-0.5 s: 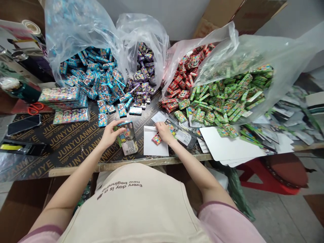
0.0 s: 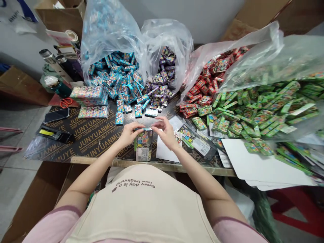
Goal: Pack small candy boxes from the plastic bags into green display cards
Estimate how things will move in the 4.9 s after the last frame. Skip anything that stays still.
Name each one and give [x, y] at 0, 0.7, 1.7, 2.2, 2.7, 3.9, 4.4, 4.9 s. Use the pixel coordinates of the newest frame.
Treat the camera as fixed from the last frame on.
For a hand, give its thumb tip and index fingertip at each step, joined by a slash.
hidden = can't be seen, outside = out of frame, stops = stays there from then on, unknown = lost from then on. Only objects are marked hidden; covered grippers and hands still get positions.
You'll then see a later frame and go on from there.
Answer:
green printed display card pack: [144, 144] [142, 145] [141, 143] [95, 112] stops
green printed display card pack: [195, 142] [195, 142] [195, 142] [195, 142] [195, 142] [195, 142] [194, 146] [194, 120]
left hand: [144, 129]/[146, 128] [143, 132]/[144, 131] [140, 138]/[140, 134] [99, 117]/[101, 113] [110, 117]/[108, 110] [156, 151]/[160, 143] [159, 160]/[164, 151] [162, 139]/[166, 125]
right hand: [153, 126]/[156, 119] [145, 124]/[151, 124] [147, 124]/[148, 122] [152, 128]/[152, 129] [184, 131]/[191, 123] [186, 127]/[194, 127] [179, 132]/[186, 130] [204, 103]/[209, 102]

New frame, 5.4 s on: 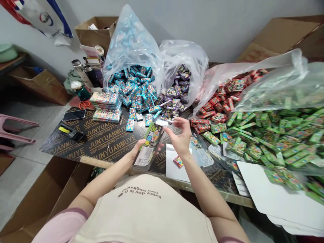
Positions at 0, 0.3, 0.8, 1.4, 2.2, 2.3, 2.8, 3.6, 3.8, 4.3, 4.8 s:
green printed display card pack: [149, 145] [148, 147] [150, 144] [157, 144] [163, 152] [162, 152] [159, 155] [160, 156] [160, 157] [161, 158] [126, 142]
left hand: [146, 138]/[160, 141] [151, 144]/[159, 141] [152, 138]/[156, 137] [152, 133]/[150, 139] [157, 151]/[156, 146] [157, 150]/[158, 144] [155, 135]/[157, 139] [160, 143]/[160, 142] [160, 142]/[158, 140] [159, 146]/[160, 148] [114, 136]/[113, 135]
right hand: [164, 126]/[172, 120] [152, 140]/[159, 137] [160, 133]/[162, 123] [158, 134]/[157, 134] [162, 146]/[163, 142] [164, 142]/[164, 140] [174, 134]/[164, 136] [169, 139]/[168, 139] [167, 142]/[165, 140] [168, 147]/[166, 144] [137, 126]/[138, 117]

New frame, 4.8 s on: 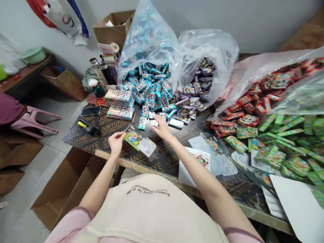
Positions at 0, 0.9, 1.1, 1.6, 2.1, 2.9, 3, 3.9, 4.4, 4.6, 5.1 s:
green printed display card pack: [139, 141] [138, 145] [143, 146] [146, 150] [144, 147] [146, 144] [146, 144] [144, 144] [143, 144] [145, 143] [151, 144]
small blue candy box: [142, 124] [165, 146] [166, 151] [167, 154] [168, 152] hidden hidden hidden hidden hidden hidden
small purple candy box: hidden hidden hidden hidden hidden hidden hidden [167, 141] [174, 143] [168, 147] hidden
left hand: [127, 134]/[126, 132] [150, 153]/[156, 138] [154, 156]/[161, 140] [156, 161]/[162, 140] [157, 158]/[162, 135] [158, 153]/[165, 136] [158, 153]/[164, 136] [170, 140]/[166, 143] [155, 154]/[160, 133] [156, 153]/[161, 131] [159, 153]/[163, 131]
right hand: [150, 125]/[151, 116] [162, 155]/[164, 136] [165, 160]/[161, 140] [166, 161]/[164, 143] [164, 161]/[163, 145] [186, 123]/[188, 115] [186, 123]/[187, 117] [174, 150]/[175, 130] [172, 149]/[175, 136] [167, 154]/[169, 139] [179, 144]/[182, 132]

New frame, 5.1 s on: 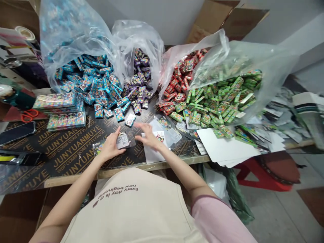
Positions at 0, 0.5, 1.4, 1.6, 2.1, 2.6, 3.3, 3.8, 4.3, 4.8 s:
green printed display card pack: [112, 143] [109, 143] [109, 143] [110, 144] [114, 143] [110, 144] [108, 144] [114, 145] [127, 144] [127, 147]
small red candy box: hidden [156, 110] [135, 132] [133, 136] hidden hidden hidden hidden hidden hidden
small green candy box: [177, 117] [177, 117] [177, 117] [177, 117] [177, 117] [171, 111] [134, 134] [131, 139] hidden hidden
left hand: [123, 148]/[119, 126] [129, 139]/[126, 127] [125, 147]/[121, 128] [120, 150]/[119, 127] [122, 148]/[119, 126] [127, 142]/[123, 128] [125, 142]/[122, 130] [121, 151]/[119, 127] [118, 131]/[121, 131] [121, 130]/[121, 128]
right hand: [136, 134]/[137, 121] [161, 110]/[167, 101] [134, 140]/[134, 126] [133, 143]/[133, 130] [133, 140]/[133, 127] [167, 117]/[171, 110] [133, 142]/[131, 128] [131, 149]/[127, 131] [128, 122]/[131, 120] [133, 128]/[132, 125]

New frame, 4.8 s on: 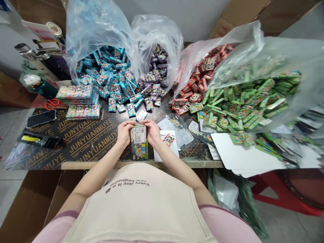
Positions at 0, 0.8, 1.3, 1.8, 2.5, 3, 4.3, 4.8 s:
left hand: [135, 125]/[135, 123] [142, 129]/[142, 130] [144, 129]/[147, 129] [144, 129]/[147, 128] [141, 131]/[142, 130] [143, 130]/[143, 128] [138, 131]/[140, 121] [138, 130]/[140, 127]
right hand: [146, 124]/[145, 121] [148, 126]/[147, 128] [170, 131]/[169, 131] [172, 130]/[169, 131] [143, 126]/[144, 118] [142, 128]/[144, 118] [171, 132]/[170, 134] [176, 129]/[177, 130]

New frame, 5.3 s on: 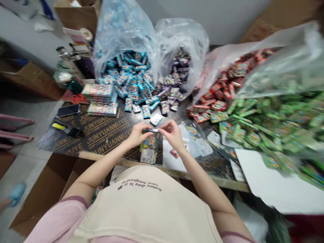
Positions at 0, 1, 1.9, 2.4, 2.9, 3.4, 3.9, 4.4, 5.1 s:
green printed display card pack: [149, 147] [150, 148] [147, 146] [148, 147] [146, 150] [148, 147] [149, 147] [149, 141] [103, 107]
left hand: [155, 133]/[155, 131] [149, 133]/[153, 133] [150, 129]/[150, 126] [151, 130]/[151, 128] [151, 136]/[151, 135] [148, 132]/[150, 133] [152, 133]/[149, 134] [149, 140]/[148, 138] [117, 115]/[111, 106]
right hand: [159, 130]/[166, 128] [166, 118]/[168, 117] unknown

